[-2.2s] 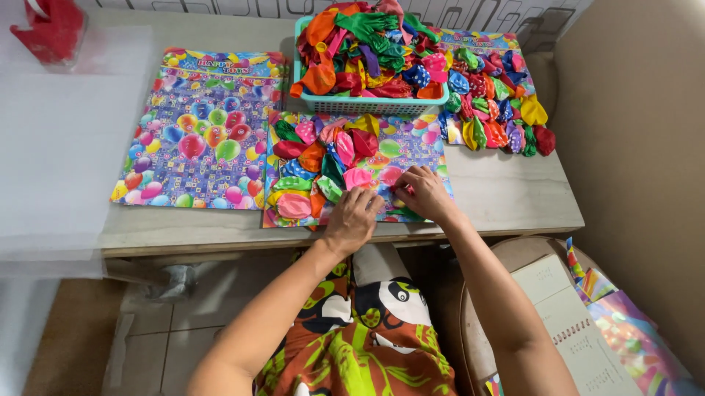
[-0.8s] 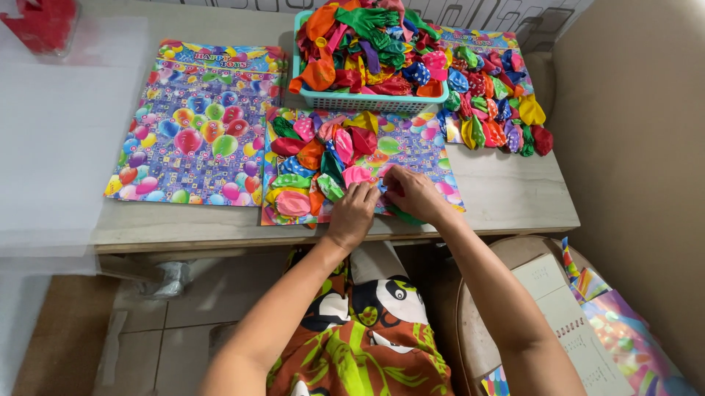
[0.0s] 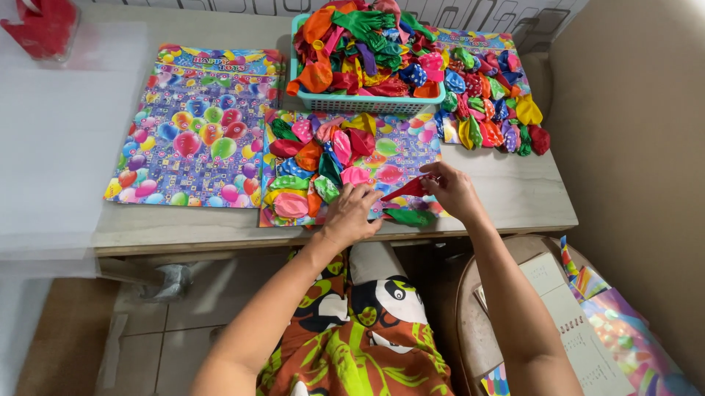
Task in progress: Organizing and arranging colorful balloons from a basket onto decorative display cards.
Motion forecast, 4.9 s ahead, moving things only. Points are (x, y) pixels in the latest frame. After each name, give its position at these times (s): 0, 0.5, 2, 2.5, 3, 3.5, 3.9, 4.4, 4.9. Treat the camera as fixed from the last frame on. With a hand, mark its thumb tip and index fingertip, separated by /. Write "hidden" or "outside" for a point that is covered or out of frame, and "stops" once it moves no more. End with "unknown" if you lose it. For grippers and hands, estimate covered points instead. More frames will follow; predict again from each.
pink polka-dot balloon: (431, 65) (431, 65) (431, 65) (431, 65) (431, 65) (450, 62) (434, 138) (391, 181) (386, 191)
left hand: (379, 222)/(381, 196) (380, 223)/(379, 197) (361, 162)/(373, 145) (355, 144)/(351, 126) (361, 133)/(363, 118) (359, 142)/(361, 127) (371, 193)/(373, 173) (372, 221)/(375, 203) (373, 198)/(372, 201)
right hand: (424, 184)/(421, 170) (422, 207)/(418, 198) (426, 158)/(423, 151) (400, 142)/(404, 128) (439, 81)/(449, 68) (465, 52)/(467, 48) (429, 138)/(429, 113) (381, 184)/(384, 180) (383, 190)/(387, 189)

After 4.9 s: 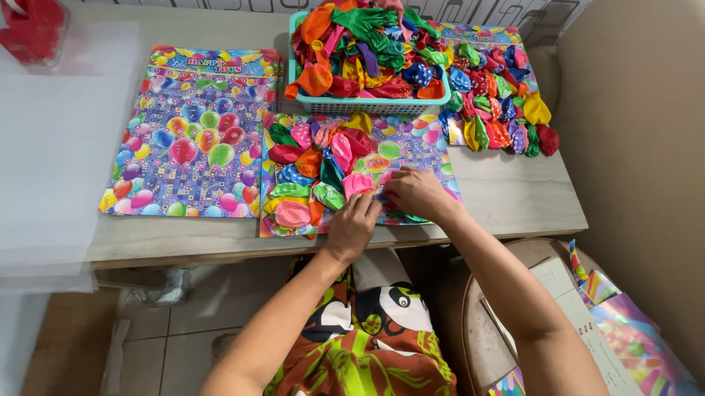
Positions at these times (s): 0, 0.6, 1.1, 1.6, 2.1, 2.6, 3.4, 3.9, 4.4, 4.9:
pink polka-dot balloon: (389, 198) (391, 195) (388, 193) (411, 195) (411, 195) (411, 195) (411, 195) (411, 195) (411, 195) hidden
orange balloon: (431, 90) (431, 90) (431, 90) (431, 90) (431, 90) (431, 90) (418, 107) (427, 168) (397, 181) hidden
left hand: (376, 206)/(374, 209) (375, 205)/(373, 214) (375, 204)/(372, 212) (381, 206)/(381, 188) (379, 179)/(373, 163) (385, 139)/(383, 126) (404, 120)/(401, 106) (390, 160)/(394, 157) (381, 231)/(382, 193) (381, 206)/(375, 212)
right hand: (386, 196)/(390, 195) (390, 193)/(388, 193) (384, 193)/(380, 184) (414, 166)/(409, 163) (408, 167)/(404, 155) (439, 105)/(423, 98) (431, 89)/(432, 78) (445, 160)/(445, 146) (390, 182)/(393, 180) (381, 184)/(385, 179)

